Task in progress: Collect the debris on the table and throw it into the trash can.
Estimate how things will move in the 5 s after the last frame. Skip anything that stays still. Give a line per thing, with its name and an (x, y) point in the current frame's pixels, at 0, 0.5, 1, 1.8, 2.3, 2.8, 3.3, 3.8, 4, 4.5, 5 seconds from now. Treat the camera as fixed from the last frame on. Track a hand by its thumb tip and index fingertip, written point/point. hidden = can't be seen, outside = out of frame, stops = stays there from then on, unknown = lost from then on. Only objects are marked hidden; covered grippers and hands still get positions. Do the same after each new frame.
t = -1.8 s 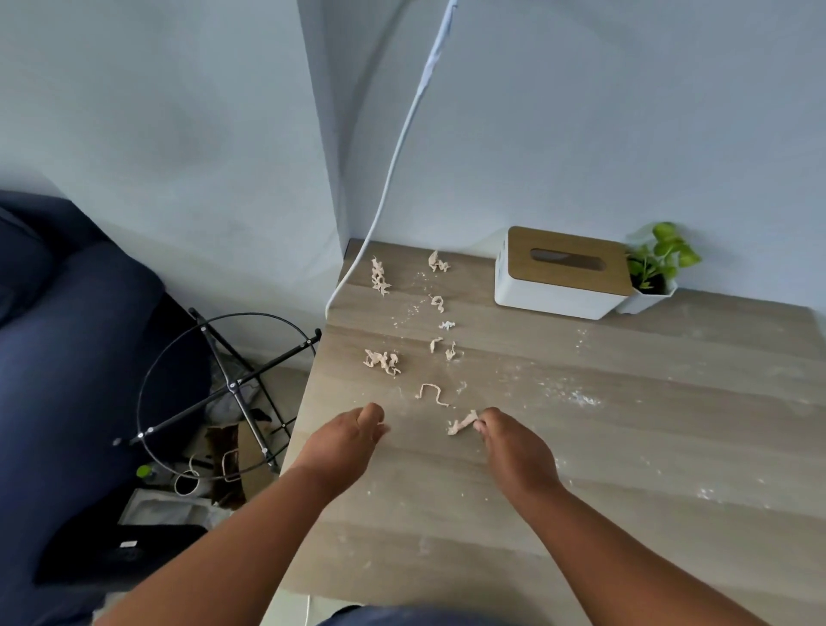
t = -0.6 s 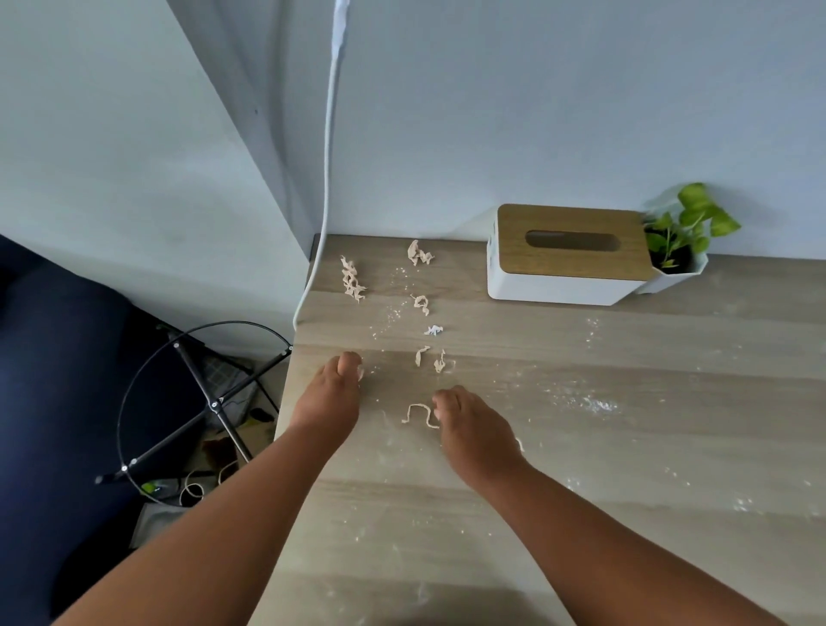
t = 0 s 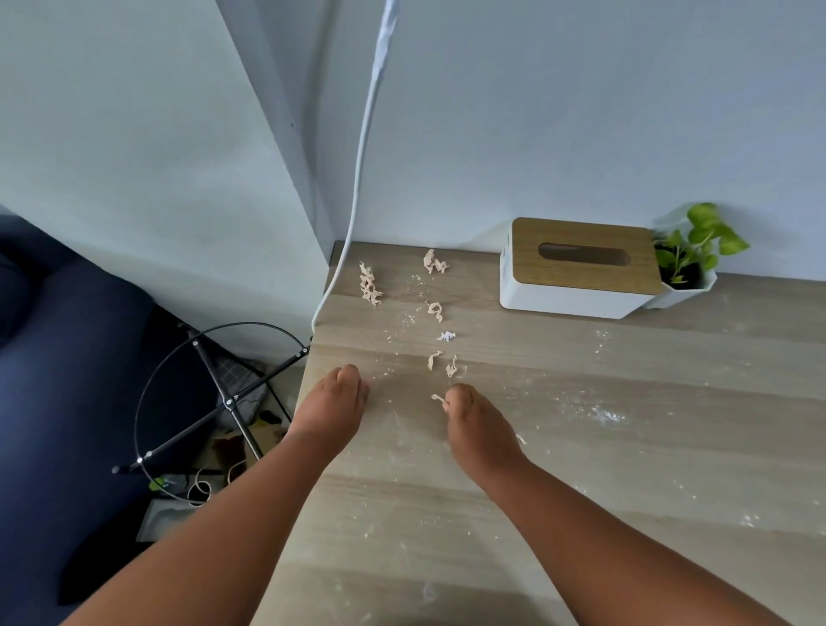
clump of crumpled tissue scraps: (368, 381) (367, 387) (366, 393) (374, 329) (376, 308) (377, 289) (403, 269) (436, 261) (437, 262) hidden hidden
bunch of twisted tissue scraps: (441, 400) (464, 413) (473, 405) hidden hidden hidden hidden (464, 344) (472, 345) (509, 380) (511, 412)
left hand: (362, 381)/(349, 394) (362, 388)/(351, 399) (362, 389)/(355, 403) (380, 331)/(373, 321) (382, 287)/(363, 269) (369, 293)/(366, 295) (407, 270)/(401, 264) (445, 265)/(428, 259) (435, 262)/(426, 260) (426, 304)/(423, 301) (447, 339)/(440, 335)
right hand: (457, 408)/(454, 410) (471, 407)/(479, 414) (481, 406)/(483, 409) (463, 365)/(472, 372) (428, 368)/(463, 355) (451, 380)/(446, 365) (458, 350)/(462, 341) (475, 336)/(477, 337) (485, 353)/(486, 349) (517, 388)/(512, 380) (488, 457)/(507, 439)

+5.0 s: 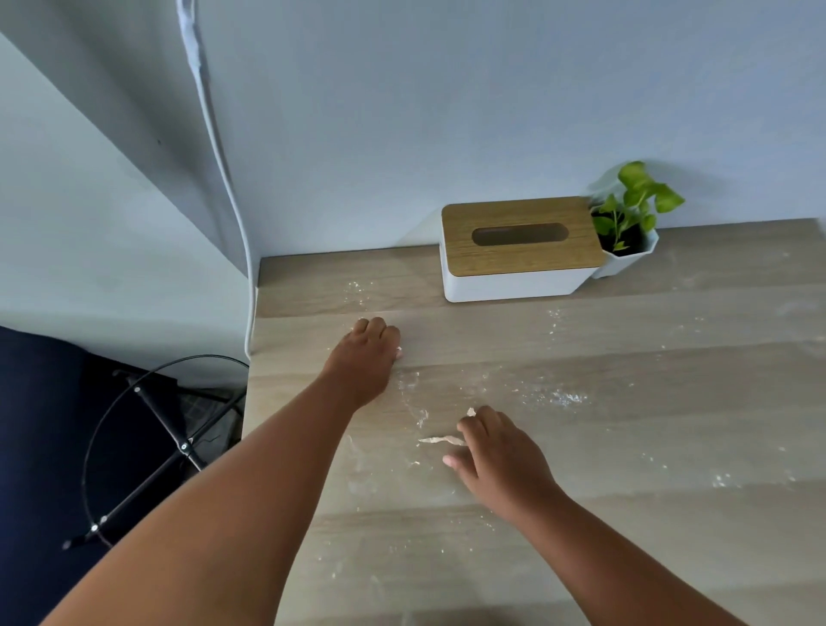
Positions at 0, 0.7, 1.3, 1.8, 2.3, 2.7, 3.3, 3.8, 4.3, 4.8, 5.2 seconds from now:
clump of crumpled tissue scraps: hidden hidden (380, 467) (483, 465) hidden hidden hidden hidden outside outside outside
bunch of twisted tissue scraps: (471, 413) (467, 415) (512, 460) (644, 515) hidden hidden hidden hidden hidden outside outside
long twisted tissue strip: (447, 440) (461, 417) (506, 462) hidden hidden hidden hidden hidden hidden hidden hidden
left hand: (393, 347)/(387, 343) (346, 389)/(345, 392) (378, 478)/(378, 466) (485, 466)/(484, 471) (695, 523)/(706, 542) outside outside outside outside outside outside
right hand: (452, 466)/(469, 442) (484, 428)/(479, 419) (527, 476)/(523, 488) (651, 513)/(675, 562) outside outside outside outside outside outside outside

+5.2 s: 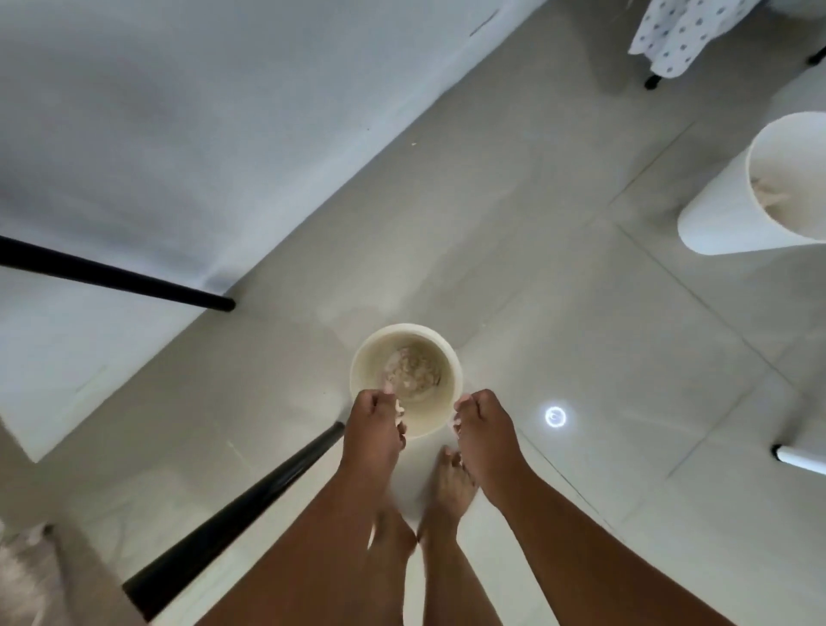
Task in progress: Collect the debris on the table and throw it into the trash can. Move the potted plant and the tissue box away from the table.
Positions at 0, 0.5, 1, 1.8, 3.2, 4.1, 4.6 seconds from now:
clump of crumpled tissue scraps: (399, 412) (392, 393) (397, 382) (407, 361) hidden hidden hidden
bunch of twisted tissue scraps: (457, 419) (430, 391) (428, 382) (422, 362) hidden hidden hidden
left hand: (387, 389)/(396, 400) (383, 393)/(395, 386) (392, 391)/(389, 372) (379, 367)/(380, 353) outside outside outside
right hand: (464, 401)/(457, 415) (441, 387)/(433, 392) (418, 392)/(429, 380) (436, 377)/(439, 365) outside outside outside

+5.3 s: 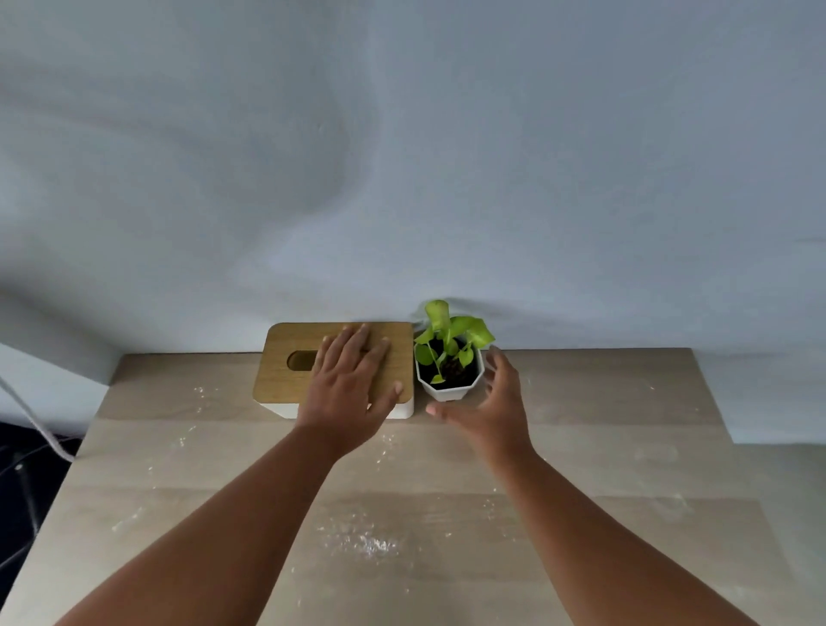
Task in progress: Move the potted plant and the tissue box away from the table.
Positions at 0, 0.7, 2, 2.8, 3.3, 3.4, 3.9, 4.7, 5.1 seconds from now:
green plant in white pot: (449, 361) (457, 365) (675, 358) (690, 362) stops
white tissue box with wooden lid: (336, 368) (336, 368) (336, 368) (336, 368) (336, 368) (336, 368) (336, 368) (349, 368) (412, 368)
left hand: (397, 384)/(382, 341) (395, 382)/(379, 339) (395, 380)/(379, 340) (395, 380)/(379, 341) (397, 381)/(381, 341) (398, 381)/(382, 343) (353, 360)/(332, 318) (307, 404)/(270, 361) (368, 409)/(333, 363)
right hand: (428, 410)/(487, 347) (437, 396)/(482, 354) (643, 377)/(703, 359) (656, 375)/(714, 367) (647, 402)/(729, 406) (638, 412)/(710, 418) (418, 417)/(468, 371) (382, 407)/(415, 364) (455, 411)/(493, 367)

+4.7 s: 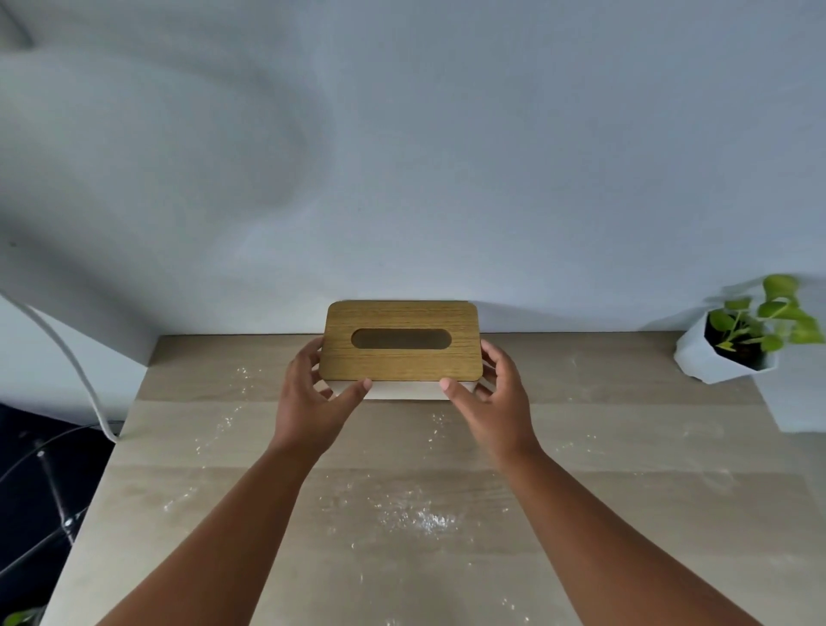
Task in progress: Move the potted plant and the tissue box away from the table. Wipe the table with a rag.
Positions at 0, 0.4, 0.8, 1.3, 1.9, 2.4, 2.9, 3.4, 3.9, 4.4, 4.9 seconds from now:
white tissue box with wooden lid: (401, 347) (471, 347) (574, 351) (613, 348) (622, 346) stops
left hand: (368, 381)/(327, 339) (433, 384)/(396, 340) (538, 388)/(501, 340) (586, 382)/(547, 337) (600, 381)/(559, 338) (598, 409)/(534, 355) (577, 497)/(509, 426) outside/(516, 615) outside outside outside
right hand: (443, 383)/(476, 341) (521, 386)/(559, 343) (634, 394)/(665, 351) (674, 384)/(703, 346) (685, 380)/(713, 343) (695, 395)/(734, 355) (730, 472)/(760, 424) outside outside outside outside

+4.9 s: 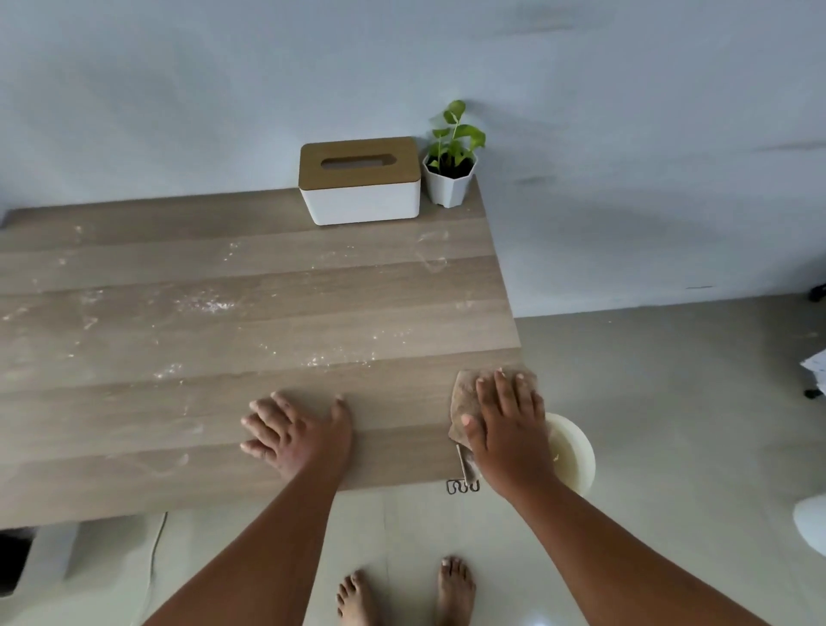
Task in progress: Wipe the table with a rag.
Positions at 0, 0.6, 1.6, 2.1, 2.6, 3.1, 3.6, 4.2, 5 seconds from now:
beige rag: (490, 408) (482, 340) (449, 292) (469, 305) (413, 281) (410, 264) (420, 268) (427, 291) (387, 356)
right hand: (468, 417)/(483, 382) (447, 328)/(467, 299) (423, 286)/(436, 261) (442, 302)/(456, 271) (380, 285)/(390, 255) (369, 257)/(400, 237) (383, 262)/(399, 239) (399, 293)/(396, 268) (354, 362)/(356, 329)

